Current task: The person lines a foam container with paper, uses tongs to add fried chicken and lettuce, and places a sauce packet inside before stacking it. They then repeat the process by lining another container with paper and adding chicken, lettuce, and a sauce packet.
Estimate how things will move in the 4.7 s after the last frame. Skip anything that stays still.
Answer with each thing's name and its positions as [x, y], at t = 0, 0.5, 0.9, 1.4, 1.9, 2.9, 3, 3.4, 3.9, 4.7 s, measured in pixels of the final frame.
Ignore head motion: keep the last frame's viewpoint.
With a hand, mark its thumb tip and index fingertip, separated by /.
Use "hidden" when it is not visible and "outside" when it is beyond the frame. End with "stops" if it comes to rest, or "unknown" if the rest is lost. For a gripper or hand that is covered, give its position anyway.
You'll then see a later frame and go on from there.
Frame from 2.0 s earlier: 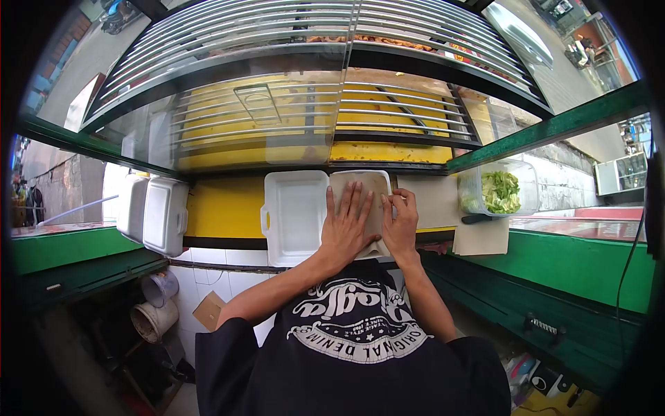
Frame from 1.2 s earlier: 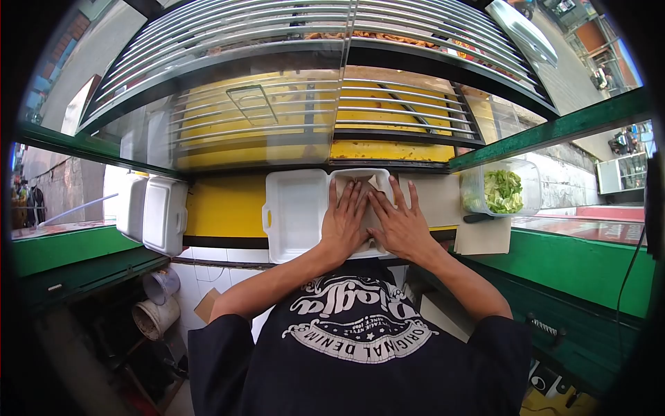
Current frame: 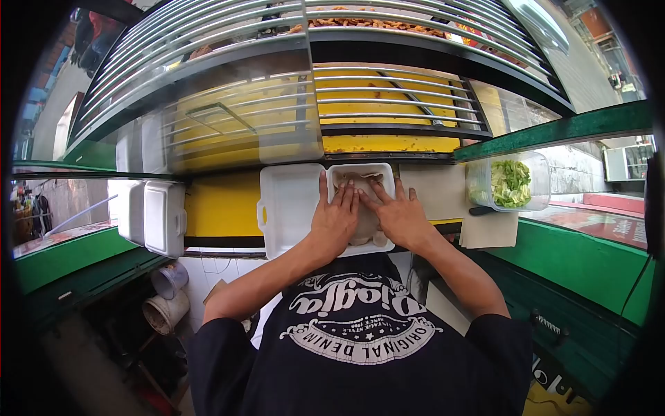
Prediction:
white foam clamshell container: [326, 210] [326, 210] [300, 216] [294, 217] [288, 217] [269, 213] [270, 213] [270, 211] [298, 212] [306, 208]
brown paper liner: [363, 209] [363, 208] [326, 218] [318, 222] [316, 223] [303, 213] [304, 212] [305, 211] [333, 216] [343, 210]
metal tongs with green grip: [409, 96] [409, 96] [409, 96] [409, 96] [409, 96] [428, 194] [442, 197] [450, 90] [451, 96] [453, 108]
left hand: [344, 218]/[354, 189] [348, 235]/[355, 203] [310, 290]/[297, 277] [308, 256]/[309, 252] [298, 254]/[296, 246] [291, 245]/[287, 235] [291, 246]/[288, 237] [294, 254]/[293, 245] [320, 259]/[319, 266] [330, 257]/[334, 248]
right hand: [382, 224]/[364, 191] [384, 209]/[366, 184] [349, 219]/[341, 178] [340, 233]/[315, 211] [373, 166]/[376, 135] [457, 237]/[463, 219] [466, 247]/[473, 221] [460, 121]/[473, 94] [441, 61]/[442, 43] [479, 158]/[491, 136]

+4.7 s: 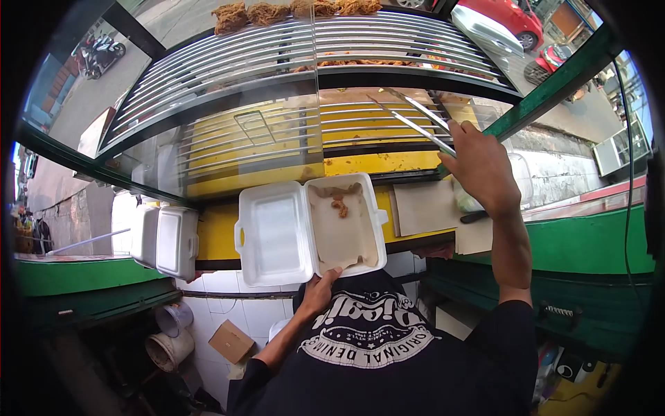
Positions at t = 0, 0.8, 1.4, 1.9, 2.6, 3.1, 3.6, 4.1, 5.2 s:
metal tongs with green grip: [424, 122] [425, 113] [427, 174] [426, 180] [426, 188] [427, 110] [430, 125] [433, 146] hidden
fried chicken piece: hidden [395, 93] [328, 199] [328, 204] [330, 200] [326, 210] [324, 212] [329, 209] hidden
fried chicken piece: hidden hidden hidden hidden [362, 163] [354, 189] [353, 190] [357, 189] [347, 192]
fried chicken piece: hidden hidden hidden hidden hidden hidden hidden [381, 116] [346, 220]
left hand: [335, 269]/[338, 264] [344, 268]/[344, 266] [342, 264]/[340, 276] [342, 274]/[342, 283] [342, 269]/[340, 281] [339, 272]/[341, 269] [340, 274]/[343, 274] [344, 269]/[345, 273] [335, 274]/[330, 287]
right hand: [450, 156]/[457, 137] [448, 138]/[449, 124] [462, 220]/[467, 180] [423, 81]/[425, 68] [467, 225]/[465, 187] [443, 132]/[450, 112] [420, 74]/[420, 58] [465, 184]/[470, 155] [422, 86]/[424, 72]

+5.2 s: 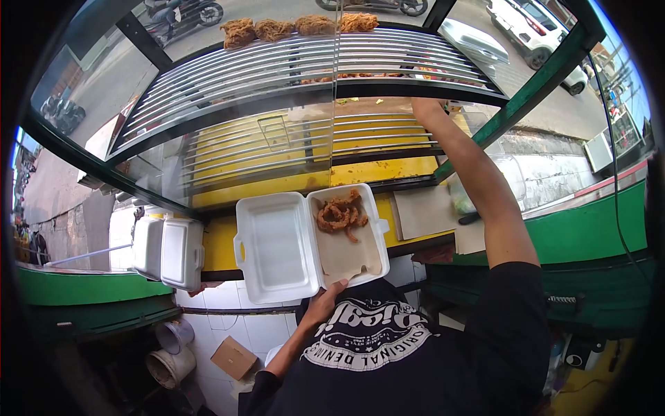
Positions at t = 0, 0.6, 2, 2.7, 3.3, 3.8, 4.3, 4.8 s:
white foam clamshell container: [313, 243] [317, 238] [310, 247] [308, 249] [306, 241] [297, 243] [269, 256] [267, 255]
brown paper liner: [347, 239] [350, 235] [342, 243] [339, 244] [337, 239] [329, 242] [300, 255] [298, 255]
metal tongs with green grip: hidden [417, 123] hidden hidden [419, 174] [392, 232] [355, 94] [353, 66]
sliding glass door with handle: [274, 133] [274, 133] [274, 133] [274, 133] [274, 133] [274, 133] [289, 135] [299, 132]
fried chicken piece: [351, 199] [356, 197] [347, 205] [345, 207] [344, 202] [339, 205] hidden hidden
fried chicken piece: hidden hidden hidden hidden [361, 144] [326, 222] hidden hidden
left hand: [343, 278]/[339, 291] [345, 273]/[341, 281] [340, 283]/[341, 289] [338, 287]/[342, 288] [333, 277]/[333, 282] [318, 283]/[322, 289] [291, 291]/[291, 298] [289, 290]/[289, 299]
right hand: [416, 97]/[417, 84] [444, 148]/[441, 126] [407, 76]/[410, 67] [408, 79]/[409, 69] [463, 207]/[457, 173] [433, 259]/[427, 231] [290, 167]/[328, 137] [295, 138]/[337, 112]

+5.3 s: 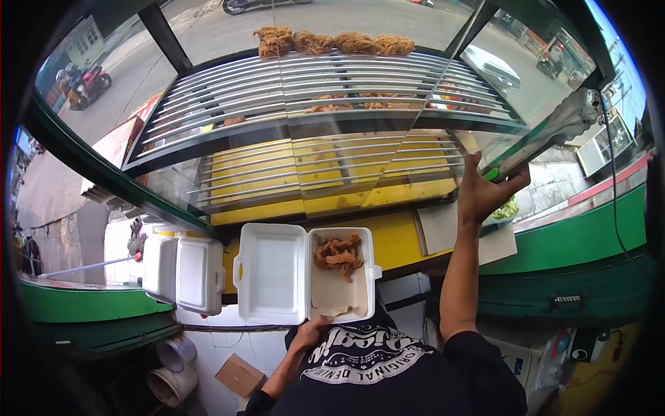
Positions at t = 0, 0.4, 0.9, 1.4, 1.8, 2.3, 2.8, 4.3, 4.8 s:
white foam clamshell container: [308, 274] [331, 269] [393, 259] [408, 260] [401, 259] [423, 248] stops
brown paper liner: [340, 276] [363, 271] [419, 260] [431, 257] [425, 256] [444, 247] [441, 247] [445, 244] [444, 243]
metal tongs with green grip: [542, 135] [551, 145] [535, 210] [518, 167] [526, 193] [521, 198] [530, 208] [519, 197] [522, 205]
sliding glass door with handle: [449, 154] [465, 150] stops
small lettuce pieces: hidden hidden hidden hidden hidden [495, 206] [439, 257] hidden hidden
bunch of lettuce leaves: hidden hidden hidden hidden hidden hidden [508, 205] [486, 245] [484, 244]
left hand: [327, 316]/[333, 321] [350, 312]/[354, 313] [409, 296]/[414, 297] [426, 295]/[430, 295] [421, 294]/[425, 293] [438, 282]/[442, 284] stops
right hand: [475, 153]/[516, 156] [499, 165]/[519, 161] [521, 236]/[525, 227] [534, 184]/[531, 177] [546, 203]/[543, 186] [530, 191]/[530, 196] [552, 216]/[548, 200] [539, 208]/[534, 189] [539, 210]/[533, 197]

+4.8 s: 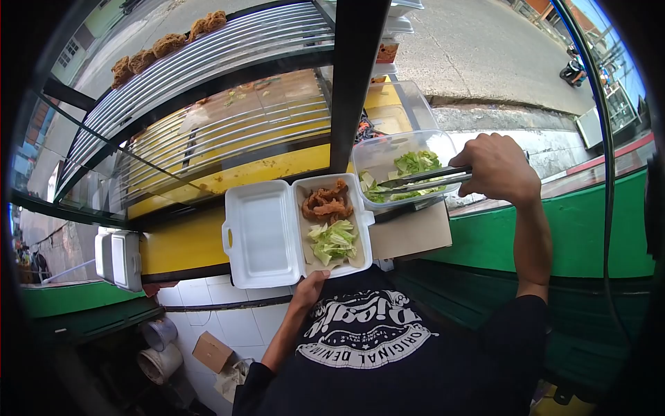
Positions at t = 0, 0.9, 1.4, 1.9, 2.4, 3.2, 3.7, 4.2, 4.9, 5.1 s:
white foam clamshell container: [297, 231] [296, 231] [297, 232] [296, 234] [295, 233] [283, 235] [230, 255] [200, 260] [205, 255] [197, 257]
brown paper liner: [331, 227] [331, 227] [330, 228] [329, 229] [328, 228] [315, 228] [257, 246] [223, 249] [229, 249] [221, 250]
metal tongs with green grip: [436, 178] [420, 183] [429, 184] [432, 167] [424, 186] [361, 167] [325, 52] [187, 85] [298, 205] [279, 184]
sliding glass door with handle: [302, 107] [302, 107] [302, 107] [302, 107] [302, 107] [302, 107] [310, 105] [233, 127] [217, 146] [217, 146]
bunch of lettuce leaves: [332, 242] [329, 242] [329, 242] [328, 245] [327, 246] [309, 248] [229, 270] [184, 270] [196, 264] [184, 267]
small bunch of lettuce leaves: [373, 188] [332, 239] hidden hidden hidden hidden hidden hidden hidden hidden
pale lettuce leaves: hidden [368, 189] [357, 193] [312, 235] [310, 235] [298, 237] [243, 255] [211, 258] [216, 257] [208, 259]
left hand: [323, 272]/[329, 273] [324, 271]/[329, 272] [321, 274]/[326, 274] [325, 275]/[321, 272] [323, 276]/[322, 274] [305, 275]/[314, 268] [256, 288]/[263, 290] [225, 288]/[225, 298] [225, 295]/[228, 283] [215, 295]/[219, 286]
right hand: [468, 188]/[459, 166] [442, 194]/[435, 171] [476, 199]/[469, 174] [467, 189]/[461, 154] [445, 189]/[428, 177] [412, 205]/[403, 170] [290, 153]/[308, 112] [186, 187]/[188, 150] [313, 242]/[328, 222] [290, 201]/[303, 173]

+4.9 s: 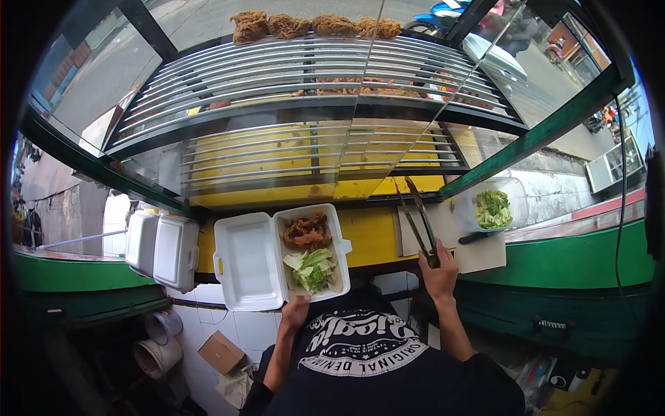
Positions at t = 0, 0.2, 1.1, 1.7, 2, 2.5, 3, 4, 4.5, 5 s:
white foam clamshell container: [281, 258] [277, 259] [272, 260] [308, 252] [333, 248] [364, 262] [365, 268] [351, 250] [329, 249] [339, 250]
brown paper liner: [311, 254] [308, 255] [303, 257] [339, 252] [364, 248] [391, 256] [391, 257] [383, 244] [358, 245] [353, 248]
metal tongs with green grip: [420, 222] [407, 201] hidden hidden hidden [398, 148] stops
sliding glass door with handle: [355, 152] [355, 152] [348, 148] [423, 149] [493, 152] [466, 144] stops
bunch of lettuce leaves: [313, 269] [309, 271] [304, 275] [339, 268] [364, 264] [393, 271] [394, 272] [381, 261] [354, 260] [351, 262]
pale lettuce leaves: [294, 261] [291, 263] [285, 265] [321, 256] [347, 254] [375, 264] [377, 267] [367, 252] [342, 251] hidden
black and red sauce packet: hidden hidden hidden hidden hidden hidden hidden [419, 256] [377, 257] [372, 259]
left hand: [301, 301]/[305, 289] [294, 301]/[300, 292] [291, 301]/[297, 288] [321, 293]/[328, 285] [351, 295]/[353, 285] [384, 298]/[390, 285] [388, 297]/[394, 288] [375, 291]/[379, 293] [351, 285]/[348, 278] [361, 312]/[321, 257]
right hand: [422, 254]/[438, 238] [410, 217]/[424, 195] [331, 181]/[391, 165] [410, 152]/[454, 129] [477, 154]/[523, 145] [510, 135]/[509, 135] [467, 176]/[461, 169] [426, 252]/[433, 253] [389, 240]/[393, 242] [383, 241]/[376, 245]

